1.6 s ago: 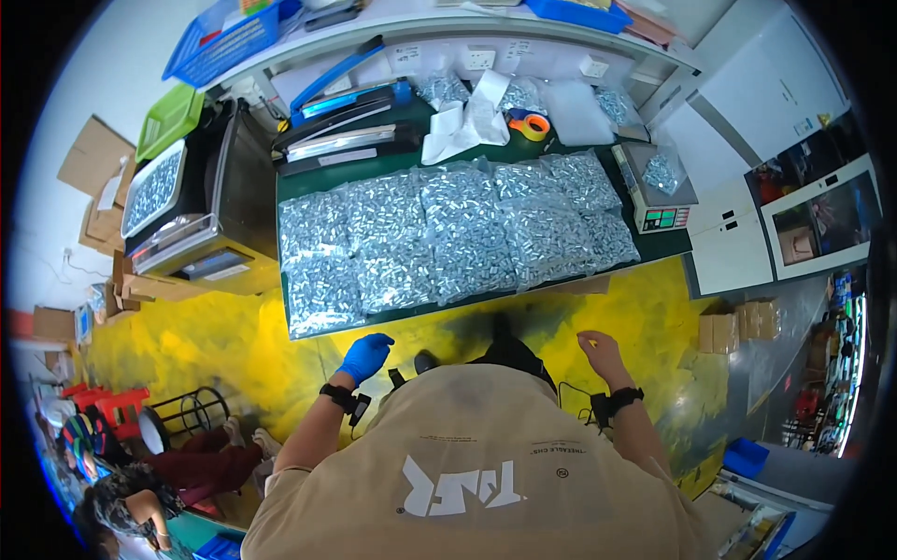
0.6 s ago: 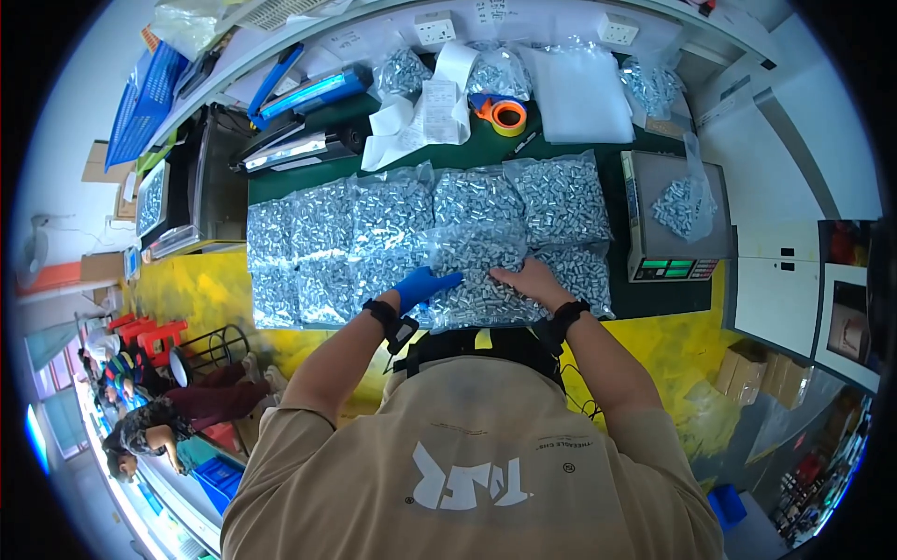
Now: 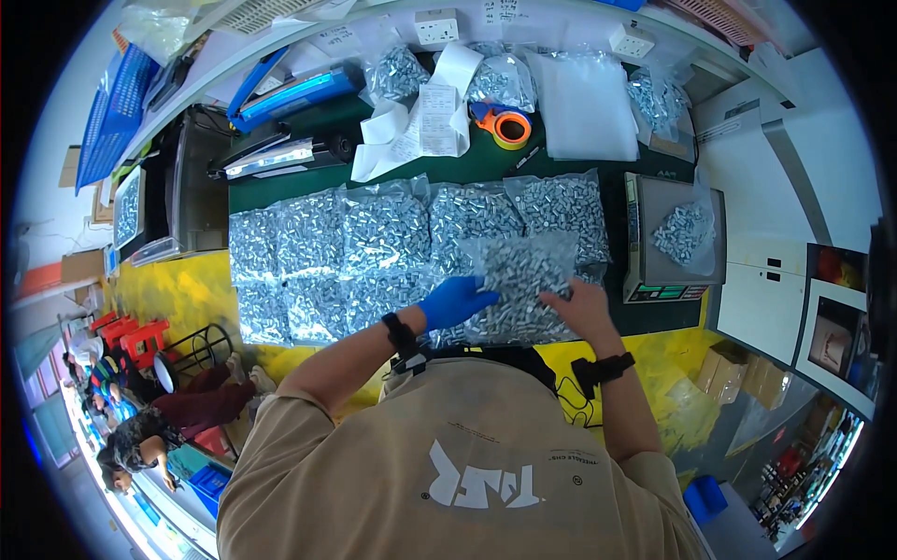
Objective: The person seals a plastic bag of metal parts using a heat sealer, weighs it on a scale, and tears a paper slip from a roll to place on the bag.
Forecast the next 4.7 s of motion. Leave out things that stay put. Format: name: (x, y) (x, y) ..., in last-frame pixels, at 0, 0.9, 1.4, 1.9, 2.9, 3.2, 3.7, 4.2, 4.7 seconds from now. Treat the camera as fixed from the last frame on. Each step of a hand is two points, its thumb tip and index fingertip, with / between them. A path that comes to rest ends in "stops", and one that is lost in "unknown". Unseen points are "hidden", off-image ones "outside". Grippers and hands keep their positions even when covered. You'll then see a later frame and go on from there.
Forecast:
clear bag of metal parts: (519, 284) (554, 216) stops
long white label backing strip: (425, 122) (432, 120) (433, 118) (435, 118) (397, 199) (414, 226) (404, 266) (315, 241) (352, 220)
white printed label: hidden hidden hidden hidden hidden hidden (424, 314) (315, 301) (235, 251)
left hand: (496, 297)/(493, 293) (428, 151)/(418, 149) (452, 152)/(436, 147) (437, 155)/(429, 150) (390, 277)/(388, 271) (417, 304)/(409, 279) (409, 320)/(397, 280) (306, 294)/(303, 282) (236, 249)/(230, 243)
right hand: (544, 298)/(562, 289) (565, 244)/(573, 219) (567, 259)/(569, 251) (555, 265)/(557, 259) (478, 260)/(474, 254) (451, 242)/(436, 241) (440, 249)/(424, 250) (344, 245)/(341, 241) (376, 237)/(375, 233)

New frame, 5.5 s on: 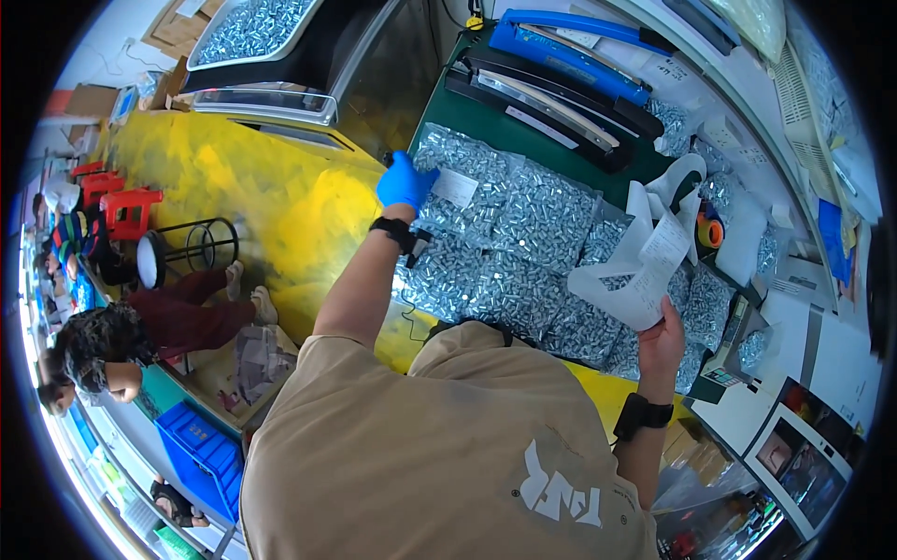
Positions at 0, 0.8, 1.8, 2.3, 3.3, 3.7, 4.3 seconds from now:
long white label backing strip: (648, 259) (641, 261) (623, 267) (632, 257) (629, 268) (616, 270) (634, 276)
white printed label: hidden hidden (600, 328) (424, 268) (424, 273) stops
left hand: (430, 173)/(406, 160) (439, 159)/(446, 159) (585, 320)/(593, 311) (420, 258)/(410, 242) (426, 245)/(445, 257) (556, 291)/(567, 268) (592, 332)/(607, 322)
right hand: (669, 299)/(658, 289) (661, 305)/(649, 293) (622, 292)/(604, 283) (638, 284)/(628, 275) (631, 296)/(621, 286) (622, 310)/(611, 299) (630, 312)/(615, 305)

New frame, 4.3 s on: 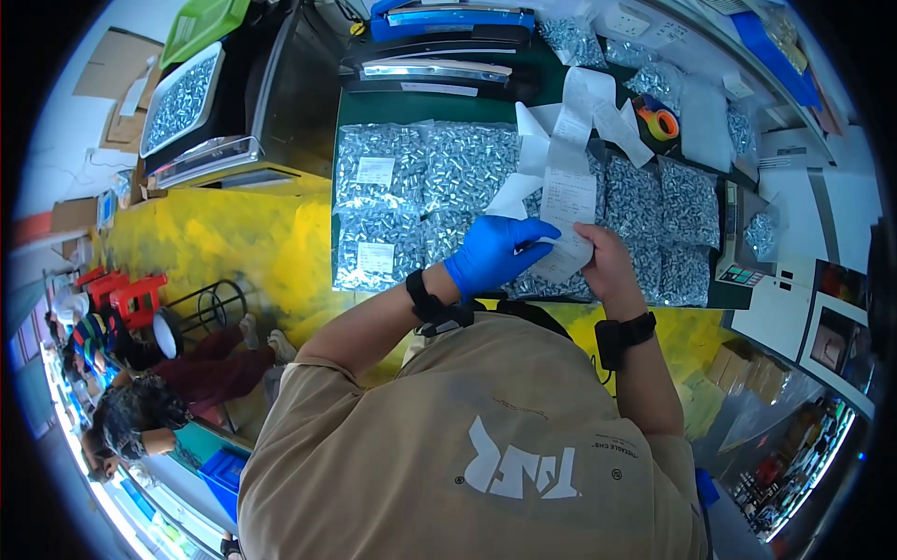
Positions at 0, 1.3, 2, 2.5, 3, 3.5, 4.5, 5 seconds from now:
long white label backing strip: (568, 182) (643, 208) (604, 205) (593, 184) (577, 197) (619, 223) (617, 226) (607, 216)
white printed label: (563, 252) (472, 173) stops
white printed label: hidden hidden hidden (592, 240) (523, 217) (470, 253) hidden hidden
left hand: (540, 253)/(552, 237) (451, 166)/(431, 161) (537, 167)/(550, 159) (568, 236)/(585, 220) (545, 223)/(554, 211) (467, 253)/(456, 239) (480, 233)/(491, 240) (494, 243)/(500, 251)
right hand: (582, 223)/(566, 222) (673, 222)/(665, 212) (621, 225)/(611, 220) (615, 216)/(593, 213) (606, 215)/(590, 208) (665, 218)/(650, 209) (654, 225)/(639, 215) (637, 229)/(622, 223)

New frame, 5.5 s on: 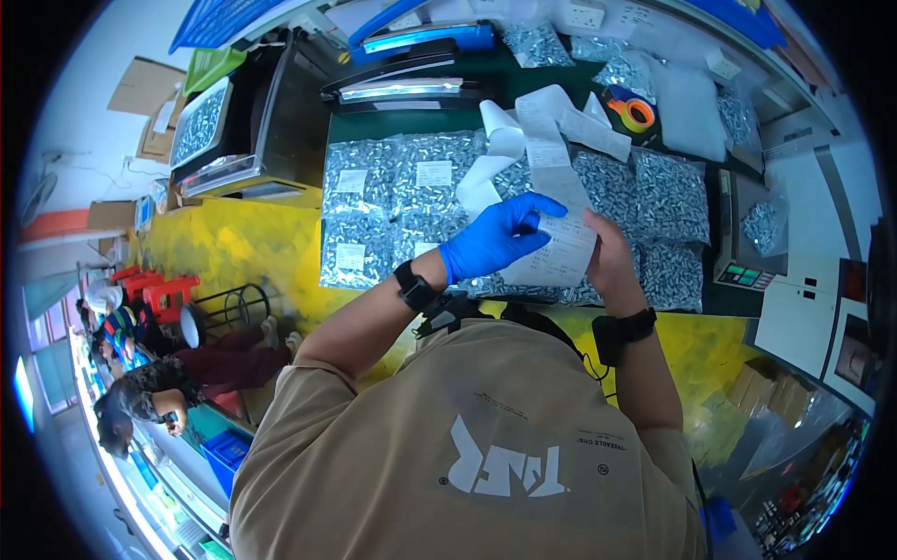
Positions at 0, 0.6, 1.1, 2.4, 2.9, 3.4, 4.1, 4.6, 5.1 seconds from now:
long white label backing strip: (555, 189) (567, 182) (695, 209) (650, 217) (644, 214) (653, 184) (677, 220) (665, 227) (659, 230)
white printed label: (563, 245) (569, 208) (470, 181) hidden (520, 178) stops
white printed label: hidden hidden hidden hidden hidden (666, 246) (716, 279) (522, 234) (523, 261)
left hand: (545, 242)/(560, 213) (546, 210)/(551, 199) (454, 174)/(450, 169) (541, 167)/(548, 174) (528, 177)/(541, 185) (647, 248)/(665, 207) (672, 273)/(678, 259) (506, 229)/(491, 216) (519, 263)/(498, 246)
right hand: (588, 217)/(571, 212) (592, 199)/(575, 198) (842, 292)/(837, 264) (697, 267)/(691, 256) (656, 264)/(651, 253) (669, 264)/(658, 242) (695, 231)/(677, 229) (717, 215)/(701, 210) (715, 218)/(699, 212)

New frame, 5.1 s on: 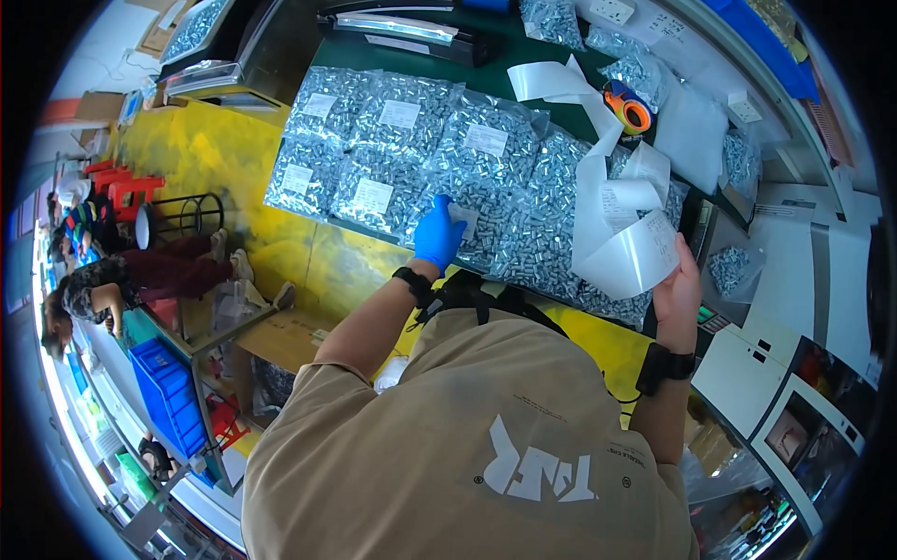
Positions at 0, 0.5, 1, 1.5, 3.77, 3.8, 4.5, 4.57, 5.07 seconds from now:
long white label backing strip: (617, 231) (621, 239) (617, 228) (620, 220) (658, 247) (657, 245) (653, 224) (651, 222) (731, 253)
white printed label: hidden hidden (615, 266) (615, 277) (554, 260) stops
white printed label: hidden hidden hidden hidden (658, 263) (653, 261) (638, 258) (635, 257) (537, 157)
left hand: (463, 224)/(447, 202) (462, 204)/(471, 203) (545, 222)/(548, 216) (602, 271)/(623, 252) (574, 211)/(582, 199) (604, 212)/(617, 193) (618, 252)/(631, 240) (618, 242)/(630, 231) (530, 139)/(533, 133)
right hand: (682, 238)/(666, 227) (684, 246)/(669, 235) (641, 261)/(627, 251) (648, 250)/(629, 242) (680, 272)/(671, 253) (673, 271)/(664, 253) (666, 245)/(654, 240) (666, 242)/(654, 235) (815, 307)/(812, 277)

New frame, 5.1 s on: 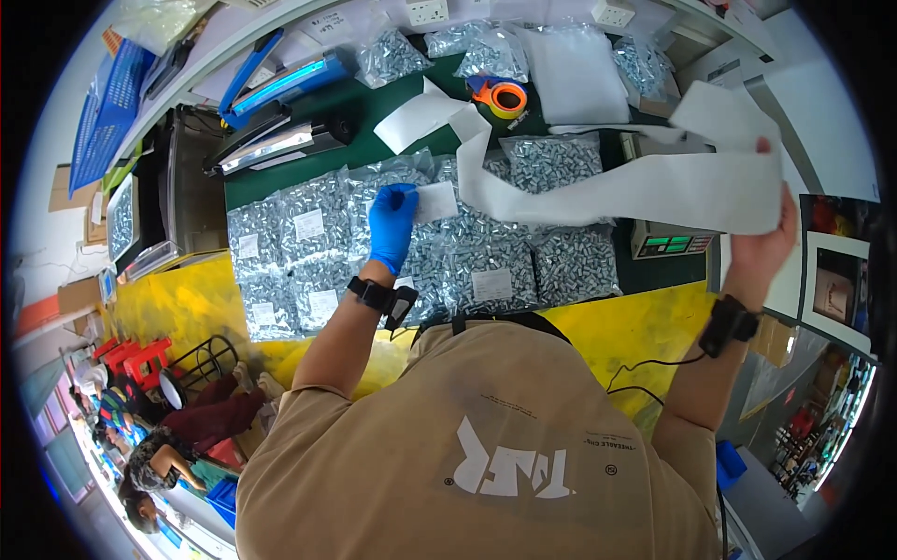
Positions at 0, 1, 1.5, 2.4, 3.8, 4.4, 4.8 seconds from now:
clear bag of metal parts: (554, 165) (554, 165) (554, 165) (554, 165) (554, 165) (556, 190) (528, 188)
long white label backing strip: (666, 189) (672, 147) (680, 151) (693, 158) (729, 136) (716, 122) (720, 108)
white printed label: (435, 202) (478, 242) (491, 202) hidden (486, 200) stops
left hand: (421, 189)/(421, 181) (468, 233)/(463, 223) (483, 197)/(474, 188) (504, 191)/(507, 193) (536, 220)/(527, 214) (544, 209)/(538, 223) (556, 180)/(560, 178)
right hand: (785, 196)/(769, 163) (792, 117)/(774, 95) unknown

